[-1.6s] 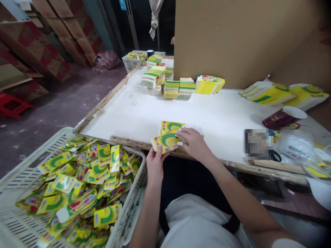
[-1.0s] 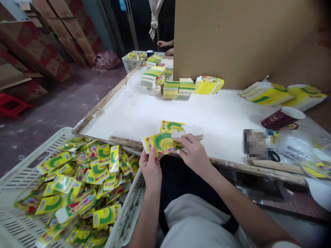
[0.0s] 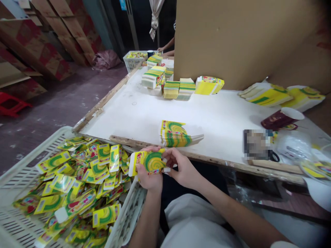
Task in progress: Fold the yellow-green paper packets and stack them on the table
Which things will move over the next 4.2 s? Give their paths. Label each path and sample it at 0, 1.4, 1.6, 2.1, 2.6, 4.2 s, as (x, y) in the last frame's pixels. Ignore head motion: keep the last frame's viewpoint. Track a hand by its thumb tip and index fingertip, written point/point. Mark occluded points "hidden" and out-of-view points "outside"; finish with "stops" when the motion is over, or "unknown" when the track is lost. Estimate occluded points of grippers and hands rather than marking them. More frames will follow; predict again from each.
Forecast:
yellow-green paper packet: (150, 163) (170, 149) (171, 150) (178, 156) (171, 157) hidden
left hand: (137, 164)/(151, 152) (179, 164)/(156, 138) (180, 164)/(172, 143) (185, 165)/(177, 145) (178, 163)/(169, 143) unknown
right hand: (166, 171)/(164, 159) (187, 146)/(176, 146) (180, 158)/(166, 158) (177, 152)/(171, 140) (175, 163)/(163, 148) (192, 132)/(186, 123)

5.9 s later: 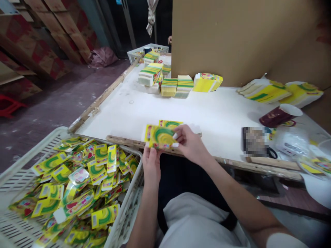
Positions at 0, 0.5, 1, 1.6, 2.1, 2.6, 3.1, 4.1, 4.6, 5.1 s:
yellow-green paper packet: (161, 136) (145, 159) (168, 140) (169, 150) (171, 152) (172, 153) (168, 153) stops
left hand: (152, 147)/(154, 140) (129, 161)/(147, 151) (152, 154)/(133, 139) (176, 161)/(164, 145) (175, 160)/(164, 138) (171, 160)/(169, 142) (175, 163)/(163, 144) (175, 162)/(161, 139) stops
right hand: (174, 146)/(173, 134) (159, 175)/(157, 161) (183, 141)/(175, 143) (175, 152)/(165, 141) (173, 147)/(165, 143) (173, 150)/(163, 142) (167, 164)/(162, 138) (175, 160)/(158, 150) stops

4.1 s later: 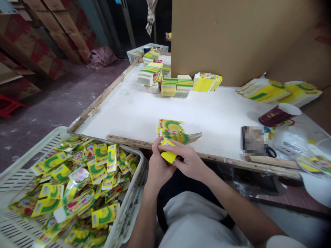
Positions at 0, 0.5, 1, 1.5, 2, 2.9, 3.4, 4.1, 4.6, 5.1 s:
left hand: (175, 161)/(161, 138) (176, 162)/(163, 138) (176, 161)/(162, 138) (177, 161)/(162, 138) (176, 161)/(162, 138) (176, 161)/(162, 138) (177, 158)/(162, 137) (175, 159)/(166, 140) stops
right hand: (176, 159)/(158, 148) (175, 159)/(159, 147) (175, 159)/(159, 148) (175, 158)/(158, 148) (174, 157)/(159, 148) (174, 157)/(159, 148) (178, 153)/(163, 143) stops

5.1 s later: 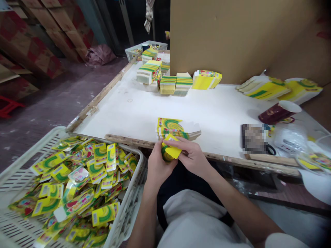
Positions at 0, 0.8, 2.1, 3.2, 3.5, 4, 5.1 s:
yellow-green paper packet: (171, 148) (171, 149) (174, 152) (172, 157) (170, 156) (87, 168) (87, 168)
yellow-green paper packet: hidden hidden hidden (172, 124) (172, 124) (172, 124) (162, 148)
left hand: (174, 158)/(167, 141) (175, 158)/(168, 142) (175, 163)/(171, 146) (173, 166)/(173, 148) (172, 164)/(169, 145) (144, 148)/(131, 137) (160, 152)/(144, 135)
right hand: (178, 151)/(164, 142) (179, 152)/(163, 143) (179, 158)/(175, 132) (182, 162)/(168, 161) (176, 164)/(164, 148) (184, 131)/(178, 125) (182, 141)/(172, 143)

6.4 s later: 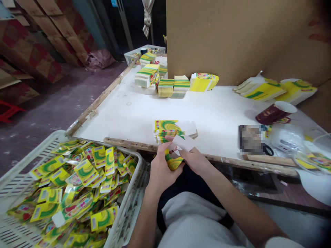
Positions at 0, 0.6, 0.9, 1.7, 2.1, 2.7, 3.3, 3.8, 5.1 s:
yellow-green paper packet: (175, 155) (168, 158) (170, 158) (173, 157) (94, 152) (23, 198) stops
yellow-green paper packet: (167, 126) (167, 126) (167, 126) (167, 126) (167, 126) (168, 125) (141, 161) (155, 160) (146, 161)
left hand: (182, 163)/(171, 144) (175, 164)/(164, 146) (173, 168)/(170, 146) (173, 164)/(169, 146) (110, 159)/(106, 150) (146, 145)/(148, 142) (121, 160)/(137, 151) (148, 163)/(157, 148) (126, 160)/(143, 151)
right hand: (173, 148)/(167, 137) (180, 163)/(164, 164) (181, 162)/(168, 162) (176, 162)/(169, 147) (180, 142)/(178, 122) (183, 132)/(177, 126) (160, 176)/(160, 162) (162, 168)/(167, 159) (158, 177)/(154, 162)

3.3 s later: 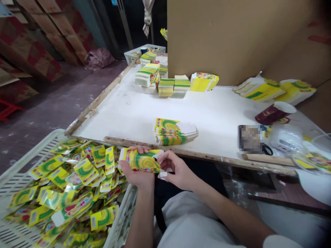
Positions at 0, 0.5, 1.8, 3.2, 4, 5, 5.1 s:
yellow-green paper packet: (142, 160) (156, 158) (147, 160) (177, 153) (168, 157) (173, 156) (173, 156)
left hand: (122, 159)/(139, 150) (149, 162)/(158, 147) (127, 158)/(144, 150) (182, 163)/(171, 140) (176, 162)/(169, 145) (174, 165)/(174, 146) (173, 164)/(173, 145)
right hand: (161, 175)/(160, 161) (163, 167)/(168, 158) (159, 176)/(155, 161) (182, 144)/(169, 138) (174, 160)/(160, 150) (179, 166)/(166, 160) (178, 164)/(165, 161)

